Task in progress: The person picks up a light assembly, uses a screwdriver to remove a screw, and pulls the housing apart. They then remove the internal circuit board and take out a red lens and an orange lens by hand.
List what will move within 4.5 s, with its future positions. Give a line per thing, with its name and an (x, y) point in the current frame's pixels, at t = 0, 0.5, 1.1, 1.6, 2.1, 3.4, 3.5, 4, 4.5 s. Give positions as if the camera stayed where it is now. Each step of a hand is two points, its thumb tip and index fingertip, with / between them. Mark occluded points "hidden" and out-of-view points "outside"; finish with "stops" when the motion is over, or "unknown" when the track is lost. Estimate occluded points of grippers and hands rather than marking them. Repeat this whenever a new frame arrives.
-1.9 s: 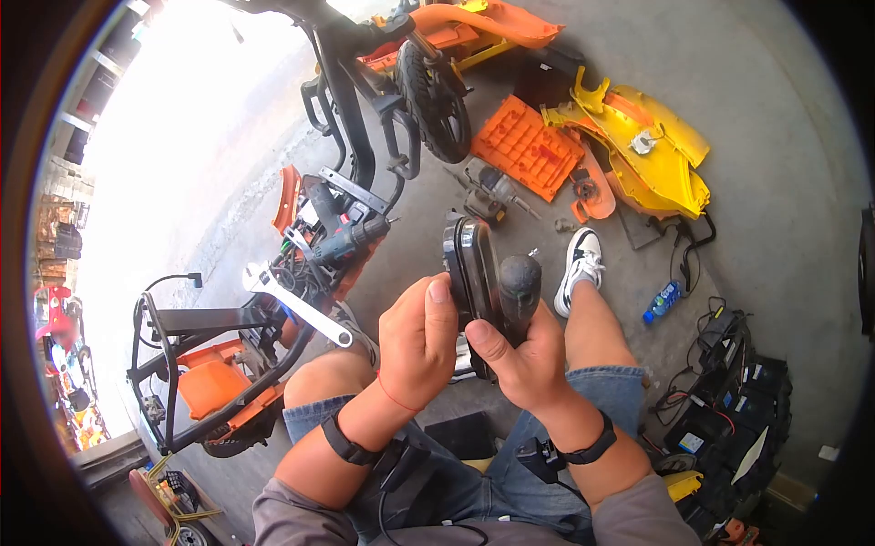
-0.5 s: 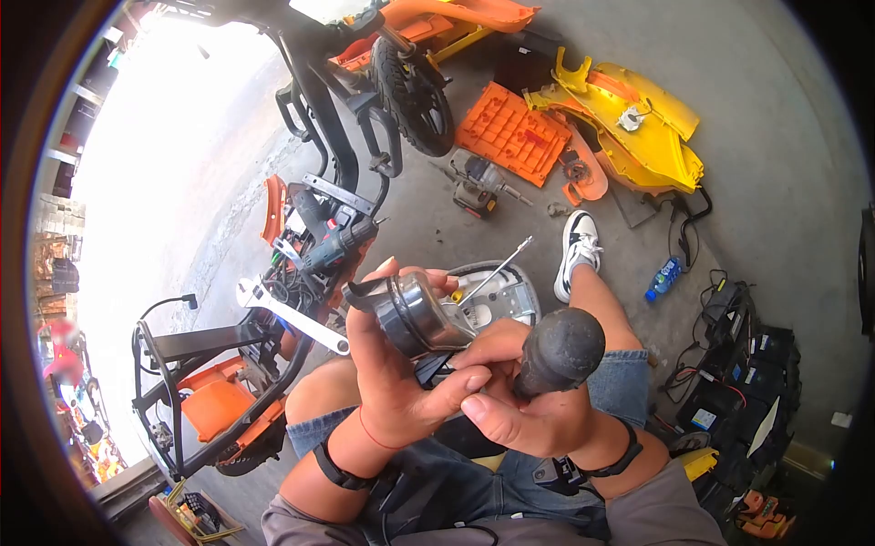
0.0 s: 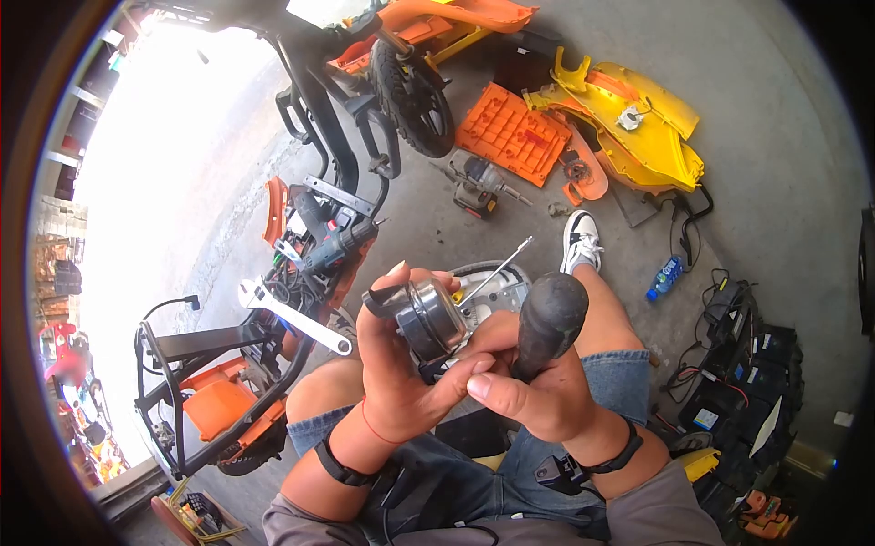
black oblong light assembly: (427, 319) (418, 299) (404, 293) (399, 289) (407, 290) (423, 301) (427, 305) (424, 303) (424, 332)
long black-handled screwdriver: (537, 344) (625, 338) (630, 375) (616, 394) (588, 399) (626, 364) (626, 357) (624, 418) (637, 424)
left hand: (496, 365)/(399, 267) (408, 307)/(390, 247) (358, 270)/(385, 256) (359, 265)/(385, 258) (381, 264)/(374, 253) (409, 286)/(403, 248) (414, 289)/(406, 251) (414, 287)/(406, 257) (418, 311)/(405, 274)
right hand: (479, 386)/(468, 363) (602, 322)/(558, 309) (681, 387)/(650, 355) (657, 415)/(639, 369) (616, 422)/(609, 385) (695, 383)/(657, 395) (690, 368)/(669, 384) (651, 453)/(620, 453) (676, 433)/(651, 439)

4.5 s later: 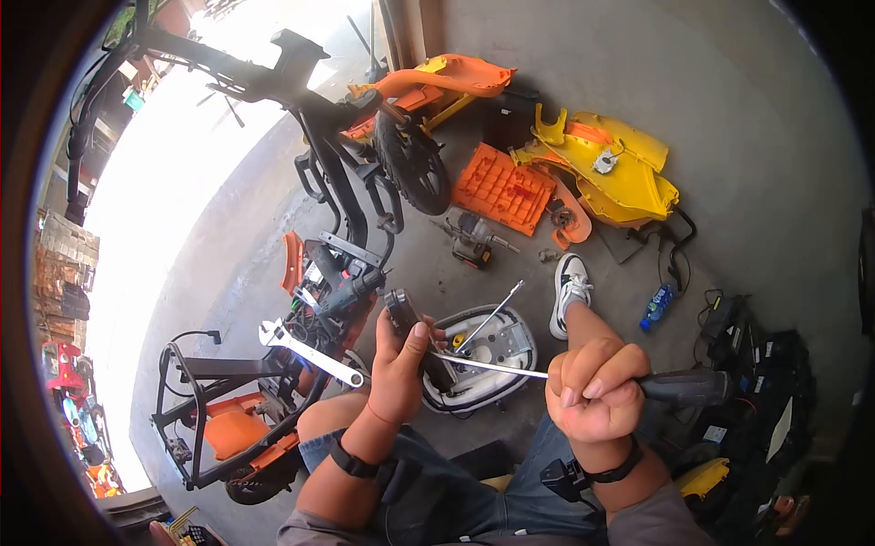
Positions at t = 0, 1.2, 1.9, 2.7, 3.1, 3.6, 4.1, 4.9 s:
black oblong light assembly: (422, 344) (300, 394) (313, 394) (453, 416) (464, 423) (438, 415) (420, 409) (420, 428)
long black-handled screwdriver: (574, 379) (304, 498) (364, 519) (608, 457) (604, 467) (576, 429) outside (544, 441)
left hand: (417, 325)/(408, 301) (289, 385)/(299, 355) (299, 377)/(311, 352) (448, 390)/(459, 384) (460, 406)/(472, 385) (436, 408)/(452, 388) (420, 398)/(427, 376) (415, 418)/(425, 386)
right hand: (609, 384)/(592, 393) (316, 508)/(311, 507) (380, 525)/(378, 528) (628, 437)/(630, 445) (664, 457)/(657, 469) (643, 399)/(639, 414) outside (594, 411)/(591, 427)

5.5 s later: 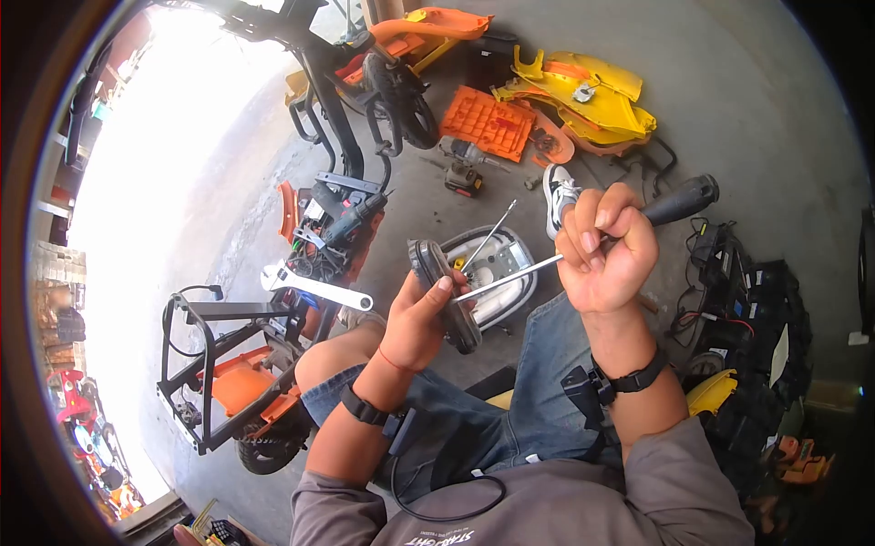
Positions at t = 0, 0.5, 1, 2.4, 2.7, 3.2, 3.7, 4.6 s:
black oblong light assembly: (447, 298) (455, 300) (451, 292) (452, 283) (465, 294) (459, 287) (461, 278) (443, 269)
long black-handled screwdriver: (581, 250) (582, 245) (586, 313) (568, 353) (598, 257) (575, 335) (537, 402) (456, 419)
left hand: (444, 278)/(448, 260) (462, 284)/(462, 269) (452, 273)/(453, 266) (462, 264)/(456, 252) (469, 273)/(470, 263) (467, 268)/(465, 258) (467, 260)/(460, 252) (449, 253)/(429, 242)
right hand: (610, 220)/(613, 225) (591, 213)/(594, 219) (592, 299)/(587, 309) (559, 361)/(547, 362) (615, 231)/(621, 237) (563, 323)/(549, 332) (500, 406)/(503, 407) (423, 445)/(425, 441)

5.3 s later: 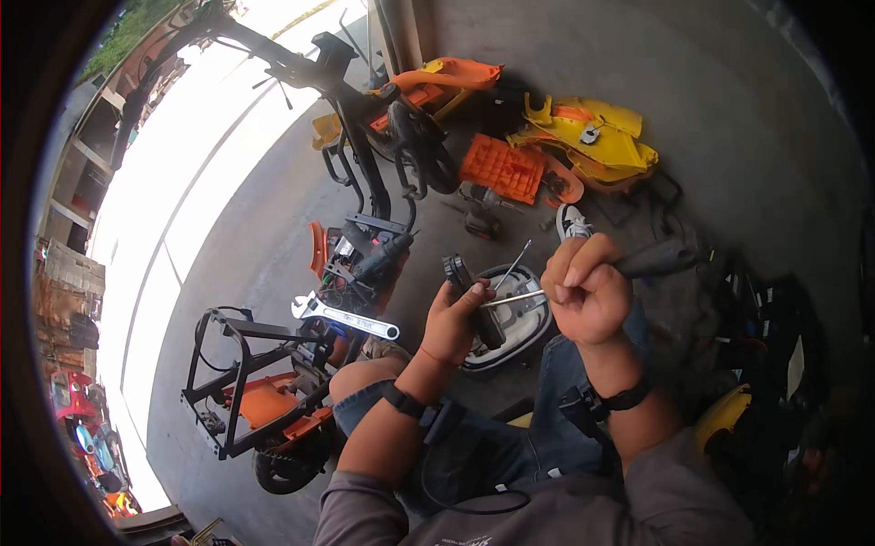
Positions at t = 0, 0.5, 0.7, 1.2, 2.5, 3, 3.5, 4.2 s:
long black-handled screwdriver: (577, 284) (561, 350) (516, 404) (586, 293) (578, 274) (567, 326) (478, 413) (585, 278)
right hand: (582, 268)/(577, 279) (537, 358)/(534, 360) (480, 419)/(482, 416) (587, 292)/(581, 303) (591, 253)/(592, 258) (565, 320)/(555, 329) (448, 436)/(450, 432) (596, 268)/(589, 284)

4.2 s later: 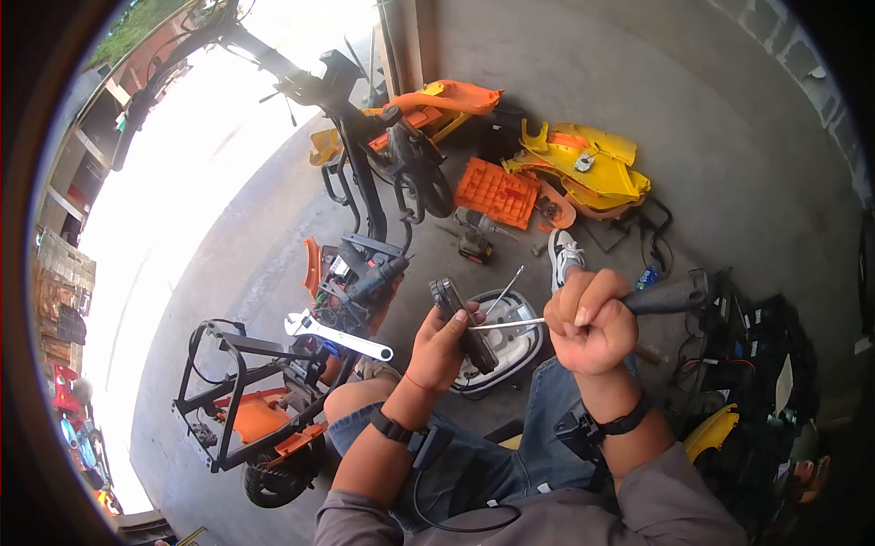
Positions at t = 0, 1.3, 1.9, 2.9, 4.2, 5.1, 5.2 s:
black oblong light assembly: (465, 326) (460, 316) (443, 306) (449, 319) stops
long black-handled screwdriver: (581, 314) (435, 433) (483, 412) (500, 401) (443, 433) (427, 431) (426, 431)
left hand: (460, 312)/(467, 301) (463, 307)/(452, 292) (438, 299)/(432, 283) (451, 311)/(448, 294) (458, 305)/(453, 292) (450, 303)/(442, 295) (451, 303)/(442, 296)
right hand: (592, 304)/(585, 319) (409, 460)/(413, 453) (444, 445)/(452, 439) (471, 413)/(469, 409) (416, 459)/(432, 449) (403, 456)/(416, 448) (404, 457)/(415, 448)

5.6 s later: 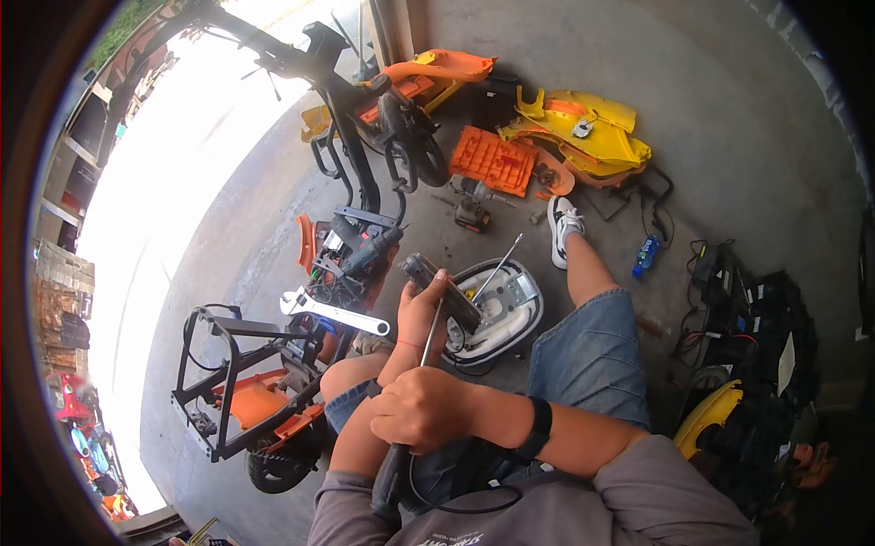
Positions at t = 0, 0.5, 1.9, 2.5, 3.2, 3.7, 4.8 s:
black oblong light assembly: (444, 292) (441, 285) (431, 298) (415, 273) (414, 249) (439, 243) (437, 227)
long black-handled screwdriver: (410, 407) (467, 376) (374, 403) (410, 405) (460, 359) (467, 356) (470, 344)
left hand: (442, 274)/(434, 271) (446, 277)/(440, 274) (432, 283)/(431, 272) (417, 262)/(409, 244) (407, 235)/(406, 231) (442, 234)/(437, 227) (432, 221)/(434, 217)
right hand: (396, 432)/(401, 424) (426, 388)/(430, 384) (349, 440)/(329, 429) (374, 443)/(343, 419) (477, 353)/(407, 332) (487, 352)/(432, 355) (451, 235)/(455, 236)

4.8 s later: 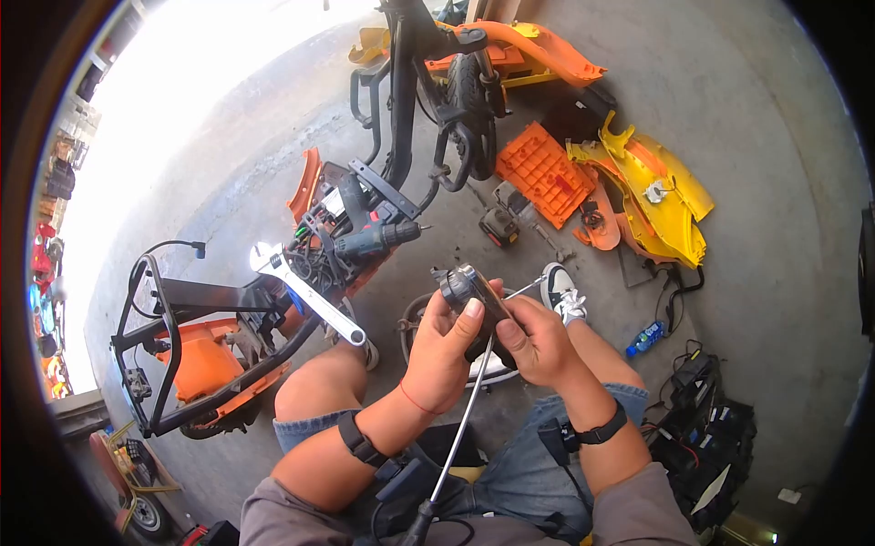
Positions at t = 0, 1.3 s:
right hand: (497, 330)/(496, 314) (510, 330)/(519, 316)

